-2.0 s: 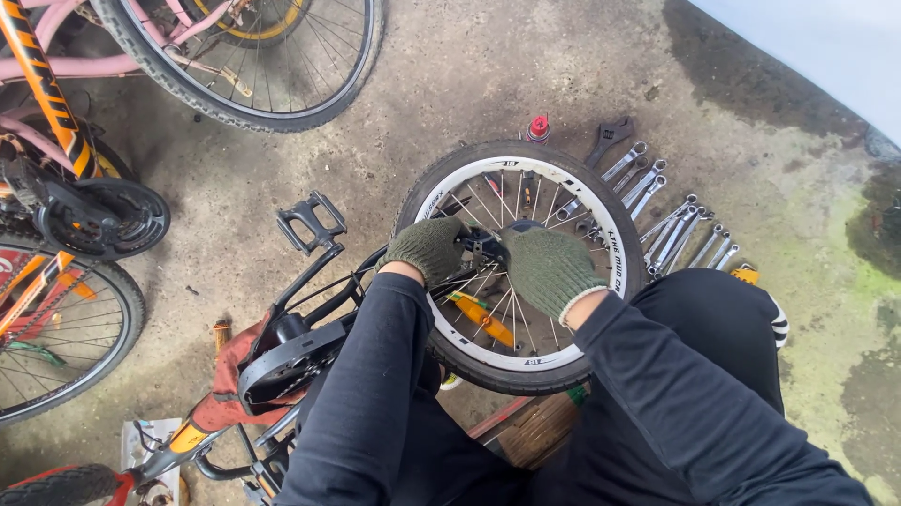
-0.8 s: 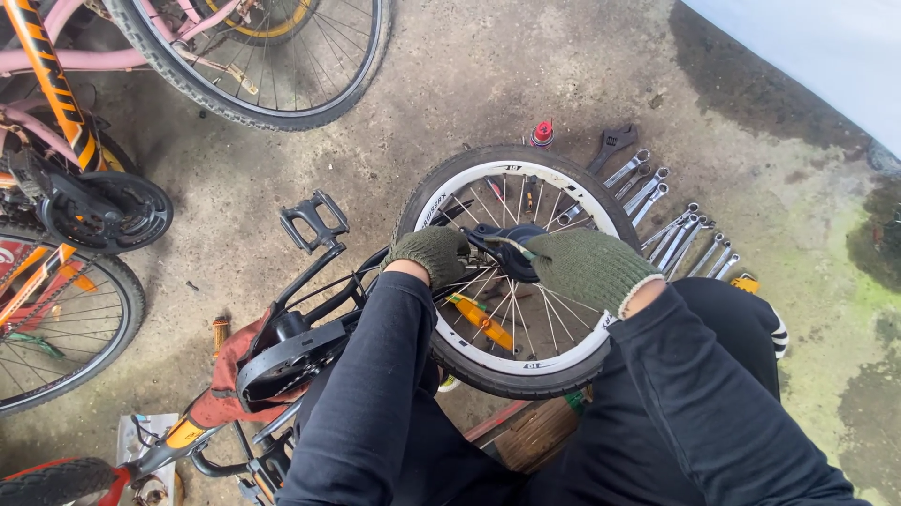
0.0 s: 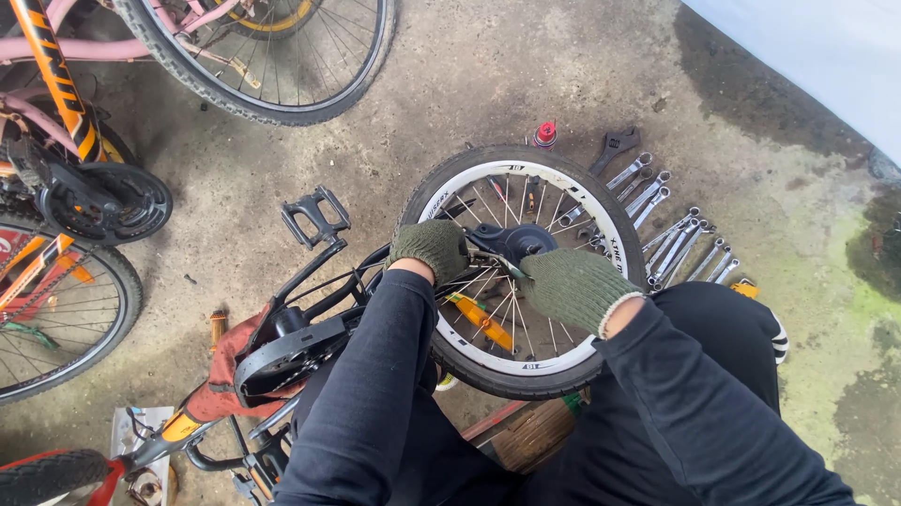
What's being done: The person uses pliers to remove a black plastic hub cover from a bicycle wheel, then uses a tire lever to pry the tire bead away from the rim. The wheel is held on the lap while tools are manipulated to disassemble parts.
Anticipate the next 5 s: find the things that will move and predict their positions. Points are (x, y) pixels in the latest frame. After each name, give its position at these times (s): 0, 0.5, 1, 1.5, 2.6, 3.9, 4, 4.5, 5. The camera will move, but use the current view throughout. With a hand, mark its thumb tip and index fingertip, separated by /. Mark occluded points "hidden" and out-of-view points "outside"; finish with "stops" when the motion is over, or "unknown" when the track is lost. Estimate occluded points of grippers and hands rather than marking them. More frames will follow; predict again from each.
green and white toothbrush: (511, 268) (512, 271) (506, 280) (504, 285) (511, 271) (498, 273) stops
right hand: (527, 282)/(535, 277) (525, 287)/(531, 279) (530, 311)/(513, 293) (522, 330)/(523, 316) (533, 293)/(532, 285) (505, 290)/(499, 284) (511, 297)/(499, 279) (517, 304)/(509, 282) (516, 294)/(511, 278)

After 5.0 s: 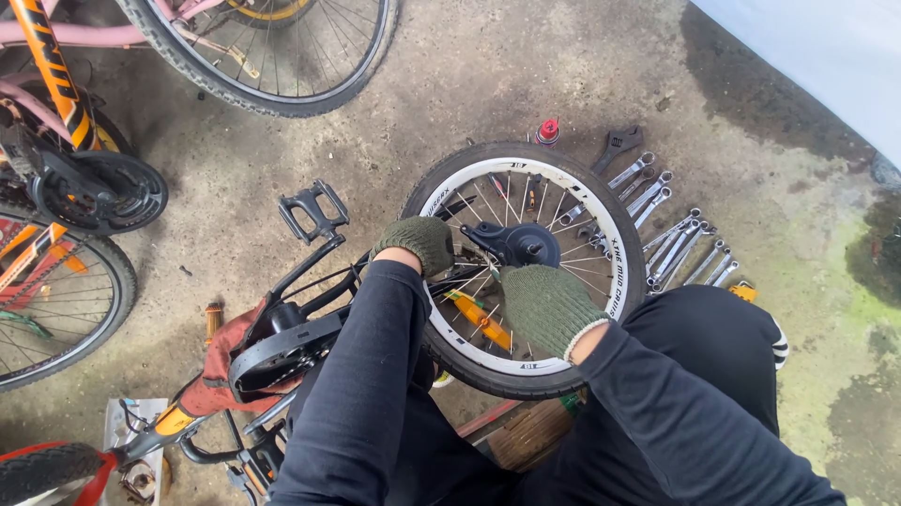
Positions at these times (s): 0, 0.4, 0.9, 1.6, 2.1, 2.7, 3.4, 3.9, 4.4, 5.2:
green and white toothbrush: (496, 274) (497, 271) (514, 249) (518, 238) (519, 236) (530, 248) (558, 236) (540, 314) (542, 296) (615, 252)
left hand: (458, 260)/(446, 253) (462, 257)/(450, 250) (458, 257)/(451, 251) (476, 245)/(468, 223) (477, 248)/(473, 217) (479, 252)/(461, 213) (490, 269)/(469, 222) (485, 264)/(473, 228) (508, 342)/(492, 304) (514, 366)/(531, 335)
right hand: (513, 292)/(509, 275) (517, 291)/(510, 282) (518, 261)/(523, 251) (518, 246)/(531, 243) (520, 245)/(534, 248) (529, 258)/(534, 262) (564, 250)/(581, 250) (545, 334)/(557, 332) (546, 329)/(561, 311) (602, 269)/(616, 273)

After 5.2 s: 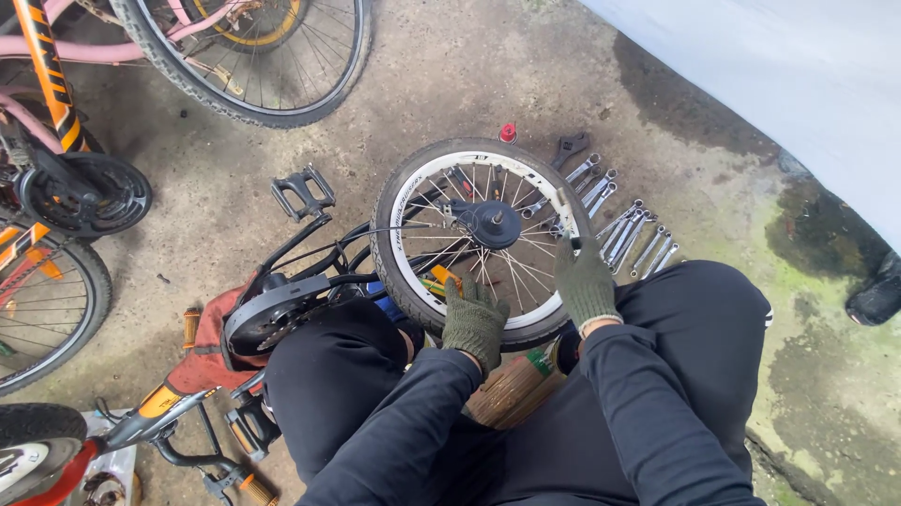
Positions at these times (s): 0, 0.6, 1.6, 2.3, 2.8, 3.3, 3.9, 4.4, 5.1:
small bicycle wheel with white rim: (483, 239) (483, 240) (479, 237) (484, 239) (480, 233) (485, 238) (492, 221) (498, 177) (496, 129)
green and white toothbrush: (570, 228) (515, 275) (461, 287) (534, 264) hidden hidden hidden (635, 141) (612, 49)
left hand: (486, 328)/(501, 302) (491, 325)/(502, 309) (420, 282)/(424, 266) (466, 305)/(455, 275) (486, 367)/(498, 286) (497, 334)/(505, 312) (506, 329)/(516, 270) (516, 279)/(499, 205) (422, 241)/(409, 195)
right hand: (560, 242)/(572, 248) (521, 288)/(530, 271) (464, 303)/(467, 303) (534, 285)/(537, 275) (594, 264)/(585, 279) (611, 245)/(591, 243) (622, 223)/(594, 206) (623, 134)/(590, 125) (609, 71)/(551, 62)

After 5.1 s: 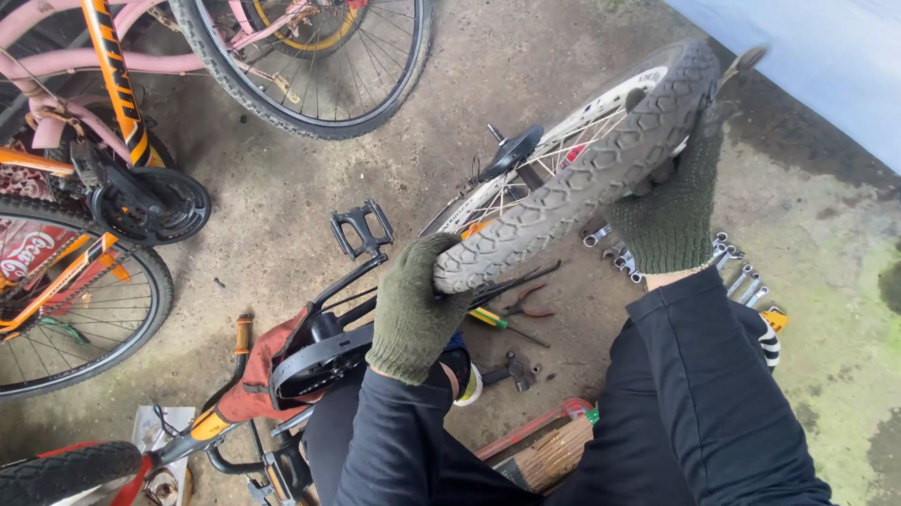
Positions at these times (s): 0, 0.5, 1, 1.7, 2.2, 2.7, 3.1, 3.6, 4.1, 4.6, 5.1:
small bicycle wheel with white rim: (560, 173) (539, 159) (558, 177) (544, 171) (549, 166) (537, 192) (507, 234) (482, 249) (485, 262) (498, 262) (457, 241)
green and white toothbrush: (719, 84) (705, 82) (733, 90) (715, 81) (703, 74) (633, 52) (569, 103) (531, 152) (613, 209) (630, 203) (652, 167)
left hand: (467, 289)/(455, 240) (429, 258)/(400, 225) (442, 292)/(417, 242) (444, 264)/(428, 249) (444, 277)/(427, 263) (455, 319)/(428, 303) (442, 306)/(405, 312) (422, 299)/(385, 317) (423, 300)/(397, 317) (425, 306)/(399, 310) (360, 333)/(324, 321)
right hand: (712, 112)/(635, 94) (663, 118)/(626, 145) (706, 123)/(669, 90) (681, 112)/(654, 82) (657, 109)/(614, 113) (580, 92)/(577, 99) (537, 125)/(553, 135) (504, 170)/(498, 164) (587, 228)/(590, 227) (609, 212)/(614, 218) (628, 175)/(625, 168)

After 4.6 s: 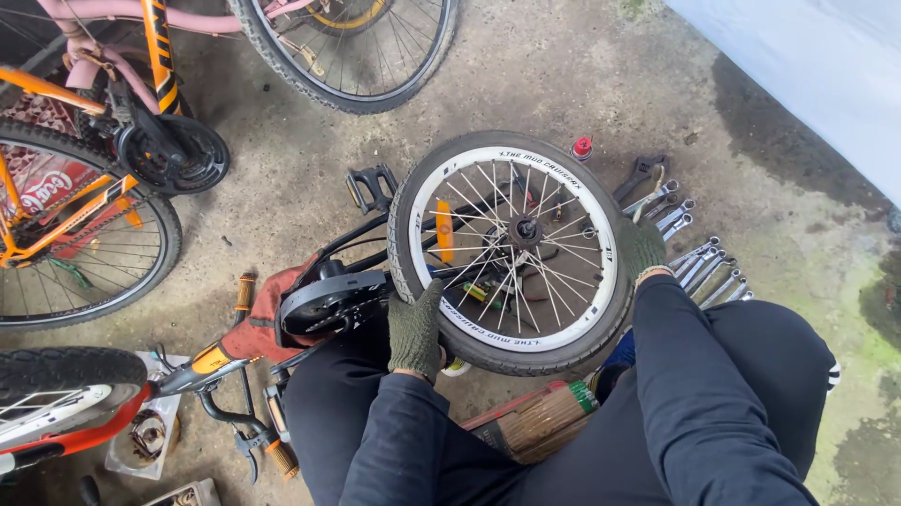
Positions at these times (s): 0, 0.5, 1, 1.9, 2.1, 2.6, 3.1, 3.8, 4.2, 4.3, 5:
small bicycle wheel with white rim: (512, 250) (481, 219) (414, 258) (422, 273) (422, 274) (427, 265) (419, 260) stops
green and white toothbrush: (642, 209) (668, 171) (615, 209) (599, 232) (606, 240) (590, 226) (479, 253) (485, 264) (490, 267) (501, 261) (466, 269)
left hand: (442, 280)/(415, 285) (388, 288)/(351, 279) (283, 316)/(258, 312) (325, 310)/(286, 304) (319, 310)/(287, 305) (326, 300)/(297, 290) (317, 301)/(284, 301) (303, 302)/(270, 302) (308, 301)/(271, 300) (307, 301)/(271, 302) (315, 309)/(283, 301)
right hand: (622, 215)/(625, 224) (645, 176)/(642, 171) (591, 223)/(577, 194) (550, 229)/(558, 221) (576, 237)/(579, 229) (574, 245)/(585, 235) (502, 278)/(505, 260) (498, 280)/(500, 266) (506, 283)/(510, 263) (508, 280)/(516, 261) (476, 297)/(490, 278)

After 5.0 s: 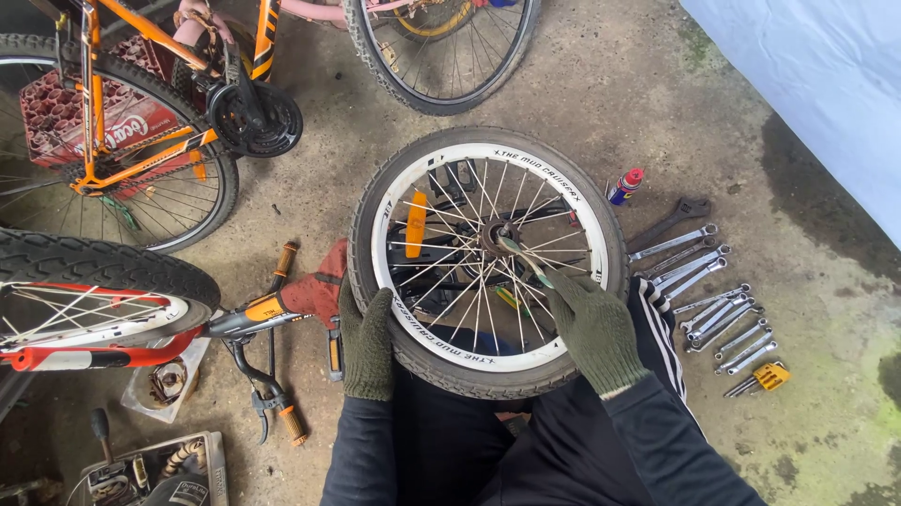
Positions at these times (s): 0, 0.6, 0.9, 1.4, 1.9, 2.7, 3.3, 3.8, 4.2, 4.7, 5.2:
small bicycle wheel with white rim: (489, 259) (483, 260) (487, 256) (487, 253) (483, 241) (487, 255) (491, 278) stops
green and white toothbrush: (535, 268) (494, 285) (490, 278) (613, 253) hidden hidden (635, 254) (601, 273) (531, 285) (528, 289) (533, 296)
left hand: (391, 277)/(354, 267) (395, 302)/(355, 247) (399, 289)/(361, 251) (398, 288)/(367, 243) (404, 269)/(362, 234) (406, 287)/(356, 252) (404, 318)/(352, 287) (419, 312)/(368, 274) (425, 335)/(427, 296) (428, 341)/(423, 306) (437, 332)/(422, 306)
right hand: (540, 296)/(555, 281) (514, 314)/(504, 282) (508, 304)/(499, 277) (594, 268)/(604, 258) (578, 250)/(597, 249) (592, 251)/(610, 253) (613, 279)/(627, 272) (592, 284)/(600, 253) (544, 319)/(538, 284) (542, 321)/(534, 289) (545, 335)/(538, 297)

